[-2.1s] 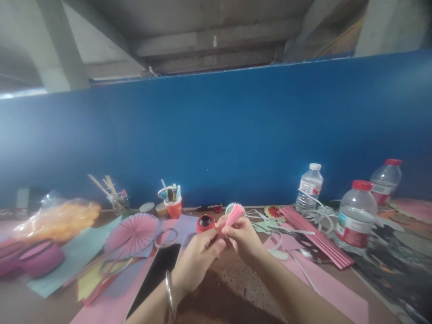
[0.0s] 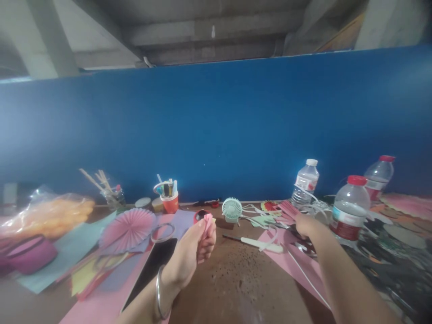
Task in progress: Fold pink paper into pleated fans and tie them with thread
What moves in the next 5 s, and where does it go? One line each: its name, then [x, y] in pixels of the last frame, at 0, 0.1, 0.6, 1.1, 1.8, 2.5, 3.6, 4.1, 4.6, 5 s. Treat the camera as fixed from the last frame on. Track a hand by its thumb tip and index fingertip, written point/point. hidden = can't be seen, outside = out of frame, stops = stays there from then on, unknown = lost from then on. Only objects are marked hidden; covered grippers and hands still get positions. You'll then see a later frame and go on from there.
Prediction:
pink pleated paper fan: [208, 225] [210, 225] [211, 223] [210, 223] [209, 220] [209, 221] [195, 220] [192, 219] [195, 220] [196, 221]
black-handled scissors: [295, 234] [295, 234] [291, 228] [277, 214] [253, 213] [244, 209] [217, 223] [217, 223] [218, 225] [217, 227]
left hand: [206, 219]/[209, 239] [211, 222]/[211, 237] [212, 221]/[214, 236] [211, 221]/[214, 236] [208, 222]/[212, 231] [208, 222]/[212, 233] [192, 220]/[198, 226] [192, 221]/[194, 232] [193, 221]/[200, 226] [196, 224]/[201, 231]

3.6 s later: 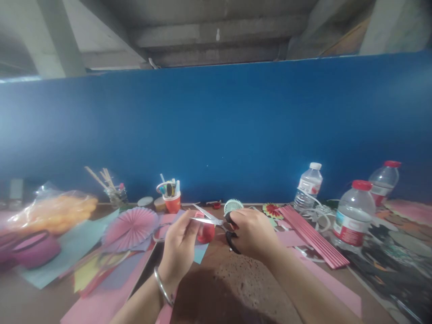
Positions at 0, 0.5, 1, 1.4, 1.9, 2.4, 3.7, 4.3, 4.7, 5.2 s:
pink pleated paper fan: [199, 219] [197, 218] [199, 219] [201, 221] [204, 221] [202, 220] [203, 218] [207, 220] [214, 230] [206, 218]
black-handled scissors: [221, 223] [220, 223] [221, 225] [220, 227] [218, 228] [216, 225] [220, 220] [266, 209] [285, 233] [285, 233]
left hand: [197, 219]/[202, 225] [196, 220]/[199, 231] [197, 221]/[204, 225] [200, 223]/[205, 230] [204, 222]/[206, 233] [202, 223]/[205, 232] [203, 219]/[207, 229] [210, 217]/[216, 227] [213, 220]/[222, 220] [194, 207]/[198, 209]
right hand: [231, 230]/[239, 232] [229, 231]/[240, 232] [222, 238]/[241, 236] [222, 241]/[241, 238] [217, 246]/[239, 241] [228, 233]/[235, 232] [228, 224]/[240, 231] [266, 222]/[274, 224] [258, 214]/[260, 217] [226, 220]/[225, 210]

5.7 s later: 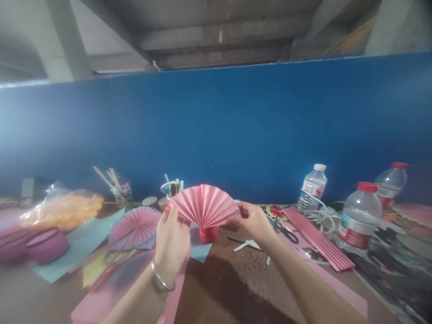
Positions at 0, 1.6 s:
pink pleated paper fan: [205, 204] [218, 189]
left hand: [180, 202]/[182, 205] [193, 209]/[191, 208]
right hand: [231, 218]/[229, 209] [254, 194]/[255, 195]

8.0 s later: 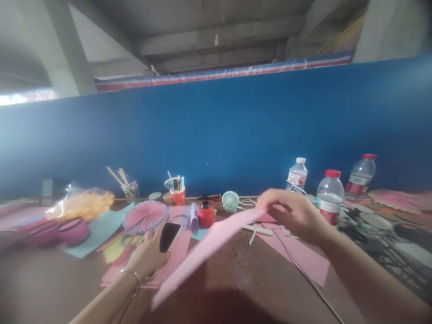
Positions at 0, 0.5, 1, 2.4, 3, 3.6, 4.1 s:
red thread spool: [206, 214] [207, 213] [201, 203] [198, 205] stops
flat pink paper sheet: [208, 248] [224, 254] [238, 260] stops

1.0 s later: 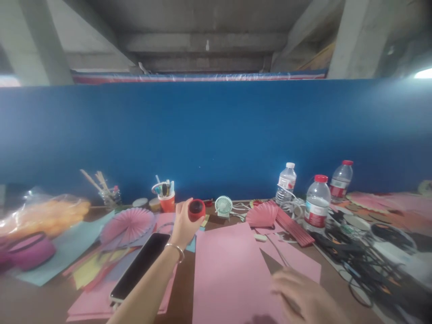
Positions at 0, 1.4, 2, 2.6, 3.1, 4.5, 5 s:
left hand: [202, 216]/[194, 200] [194, 214]/[185, 203] [200, 269]/[200, 246] [203, 245]/[202, 232] [213, 293]/[213, 259] [205, 276]/[203, 246] [203, 244]/[201, 236]
right hand: [284, 294]/[273, 299] [217, 226]/[219, 232] [231, 224]/[233, 233] [224, 228]/[225, 233] [231, 189]/[232, 192] [217, 228]/[217, 233] [220, 225]/[220, 230]

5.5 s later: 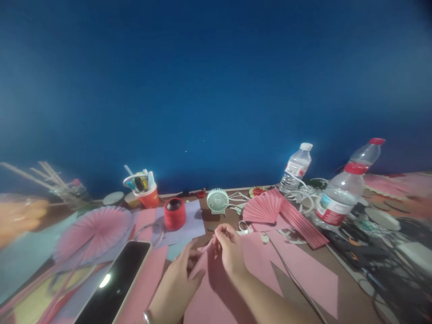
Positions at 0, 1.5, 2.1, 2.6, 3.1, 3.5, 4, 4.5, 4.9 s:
left hand: [199, 268]/[197, 241] [195, 257]/[190, 270] [195, 260]/[189, 272] [195, 261]/[190, 271] [194, 254]/[193, 263] [193, 254]/[192, 264] [194, 255]/[193, 261] [194, 255]/[191, 265] [193, 256]/[191, 265]
right hand: [217, 229]/[218, 234] [207, 255]/[206, 264] [204, 258]/[204, 266] [204, 257]/[202, 264] [204, 256]/[204, 262] [207, 262]/[206, 269] stops

